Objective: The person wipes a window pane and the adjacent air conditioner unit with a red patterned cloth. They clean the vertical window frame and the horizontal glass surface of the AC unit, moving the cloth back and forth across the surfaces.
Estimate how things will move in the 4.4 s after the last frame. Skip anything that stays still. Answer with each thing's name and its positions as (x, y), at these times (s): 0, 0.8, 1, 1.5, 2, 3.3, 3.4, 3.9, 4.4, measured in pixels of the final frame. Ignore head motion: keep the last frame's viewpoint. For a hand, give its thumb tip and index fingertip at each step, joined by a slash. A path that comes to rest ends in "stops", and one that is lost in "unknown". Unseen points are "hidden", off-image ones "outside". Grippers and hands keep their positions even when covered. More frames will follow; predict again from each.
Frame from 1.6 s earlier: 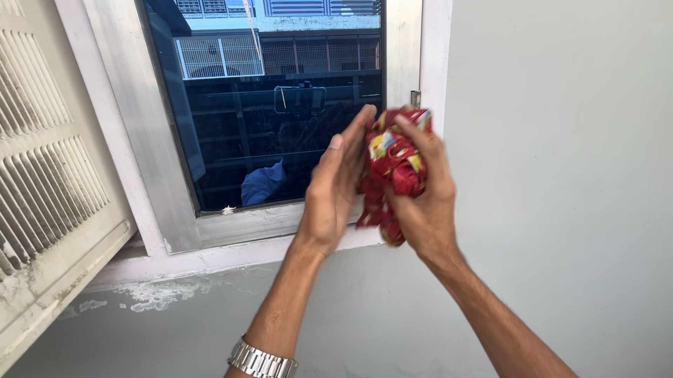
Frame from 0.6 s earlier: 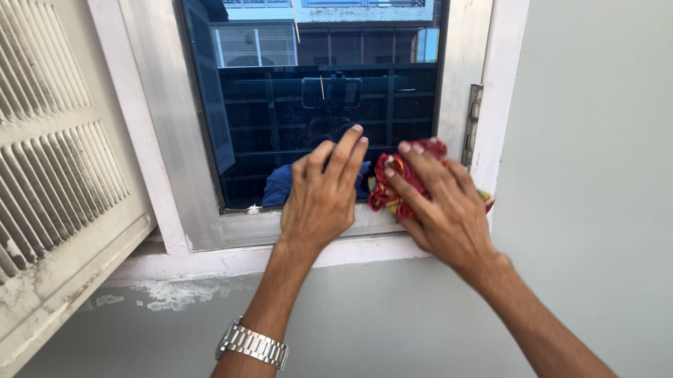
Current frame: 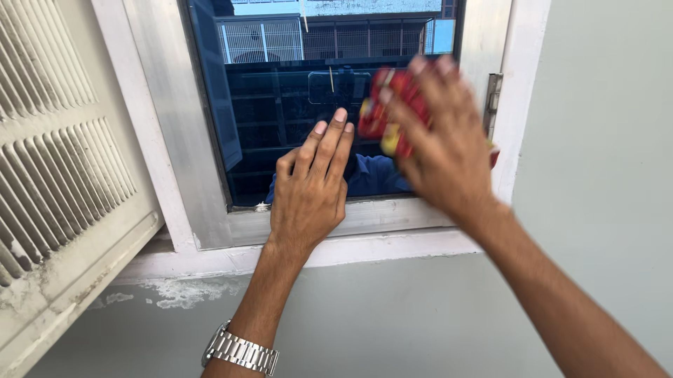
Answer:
red patterned cloth: (415, 116) (367, 126) (330, 181) (303, 153) (263, 114) (236, 172) (248, 198) (352, 171) (362, 190)
left hand: (337, 171)/(348, 126) (277, 184)/(293, 153) (270, 186)/(284, 163) (243, 183)/(254, 154) (207, 190)/(179, 142) (209, 197)/(211, 142) (227, 194)/(233, 144) (303, 180)/(290, 140) (303, 178)/(290, 143)
right hand: (391, 149)/(386, 98) (342, 144)/(344, 93) (309, 222)/(297, 183) (276, 193)/(270, 143) (234, 141)/(224, 87) (209, 210)/(202, 169) (224, 242)/(217, 203) (322, 194)/(319, 164) (340, 231)/(333, 195)

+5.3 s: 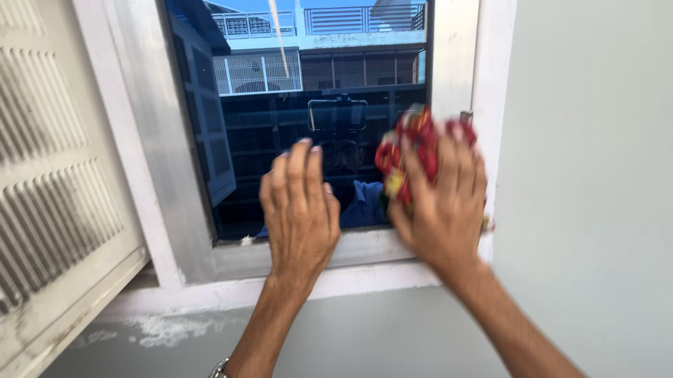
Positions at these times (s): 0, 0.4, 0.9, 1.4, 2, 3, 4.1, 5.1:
red patterned cloth: (423, 158) (410, 69) (405, 116) (411, 98) (409, 67) (364, 93) (315, 51) outside
left hand: (328, 189)/(314, 150) (362, 148)/(360, 104) (359, 119)/(355, 77) (358, 82)/(356, 38) (353, 72)/(352, 28) (321, 68)/(313, 26) (282, 120)/(272, 85) (239, 153)/(241, 124)
right hand: (400, 198)/(408, 147) (387, 109)/(404, 58) (391, 148)/(395, 104) (394, 132)/(395, 82) (391, 102)/(390, 49) (337, 126)/(328, 72) (291, 90)/(277, 38) (208, 25)/outside

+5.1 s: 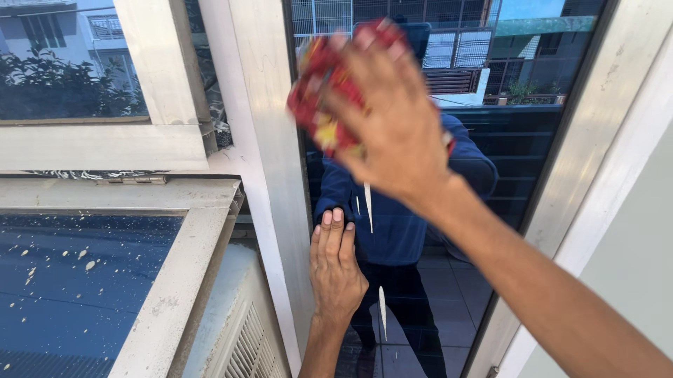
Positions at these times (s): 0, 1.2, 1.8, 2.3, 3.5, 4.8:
red patterned cloth: (352, 92) (286, 100) (295, 217) (296, 136) (268, 104) (338, 132)
left hand: (344, 247)/(349, 226) (313, 268)/(321, 243) (283, 282)/(289, 254) (291, 189)/(298, 146) (296, 239)/(276, 201) (276, 158)/(279, 115)
right hand: (331, 149)/(319, 98) (272, 155)/(263, 107) (288, 255)/(272, 226) (297, 188)/(287, 149) (278, 121)/(237, 94) (322, 152)/(293, 112)

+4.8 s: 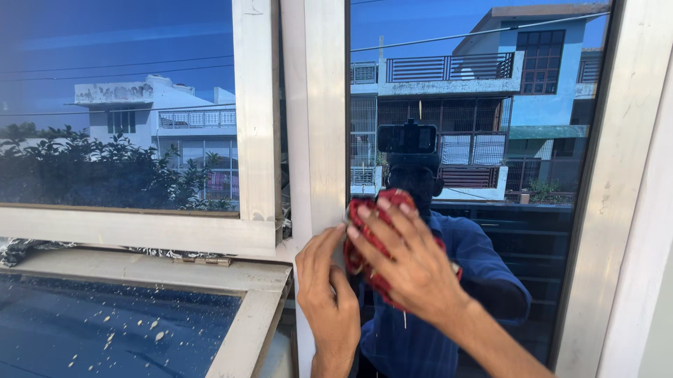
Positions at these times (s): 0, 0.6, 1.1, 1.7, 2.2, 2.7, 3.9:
red patterned cloth: (389, 244) (372, 199) (358, 228) (353, 198) (430, 101) (365, 205) (528, 125)
left hand: (332, 264)/(338, 227) (338, 243)/(319, 204) (337, 255)/(308, 213) (346, 256)/(320, 220) (343, 257)/(330, 219) (348, 249)/(331, 219) (420, 201)/(410, 156)
right hand: (372, 259)/(353, 226) (353, 226)/(330, 198) (340, 262)/(323, 237) (330, 225)/(312, 197) (398, 125)/(392, 71) (340, 230)/(322, 193) (496, 132)/(506, 76)

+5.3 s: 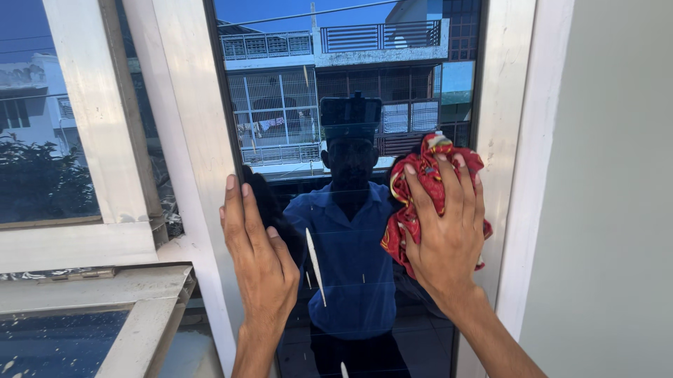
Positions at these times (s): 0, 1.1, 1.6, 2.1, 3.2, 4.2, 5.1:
red patterned cloth: (436, 202) (404, 204) (317, 229) (380, 227) (381, 262) (421, 294) (423, 317)
left hand: (270, 228)/(245, 185) (280, 259)/(252, 225) (273, 269)/(251, 229) (258, 272)/(252, 229) (271, 303)/(280, 267) (300, 318)/(285, 281) (298, 331)/(294, 293)
right hand: (400, 223)/(404, 168) (377, 229)/(378, 177) (300, 252)/(282, 217) (355, 247)/(357, 199) (354, 285)/(360, 240) (389, 317)/(406, 271) (399, 355)/(405, 304)

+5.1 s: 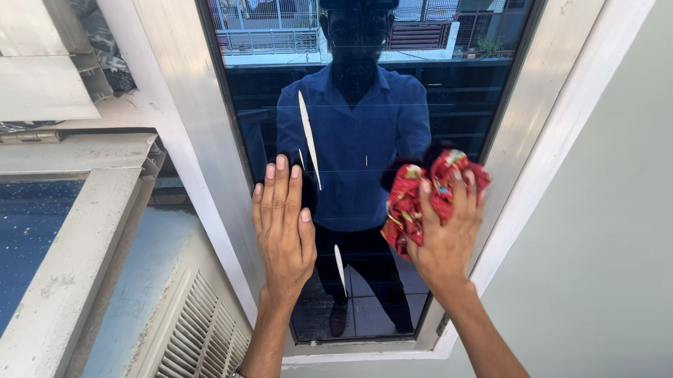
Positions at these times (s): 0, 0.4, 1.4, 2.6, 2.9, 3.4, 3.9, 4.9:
red patterned cloth: (431, 200) (397, 191) (429, 226) (423, 246) (314, 246) (340, 247) (413, 259) (420, 268)
left hand: (300, 208)/(295, 169) (254, 214)/(245, 170) (309, 212)/(309, 179) (304, 240)/(299, 208) (274, 254)/(261, 221) (315, 256)/(305, 224) (306, 258)/(301, 226) (345, 260)/(339, 230)
right hand: (401, 234)/(415, 185) (365, 216)/(387, 172) (398, 243)/(427, 207) (396, 268)/(422, 230) (305, 278)/(301, 251) (332, 272)/(323, 253) (392, 278)/(414, 240) (403, 282)/(420, 253)

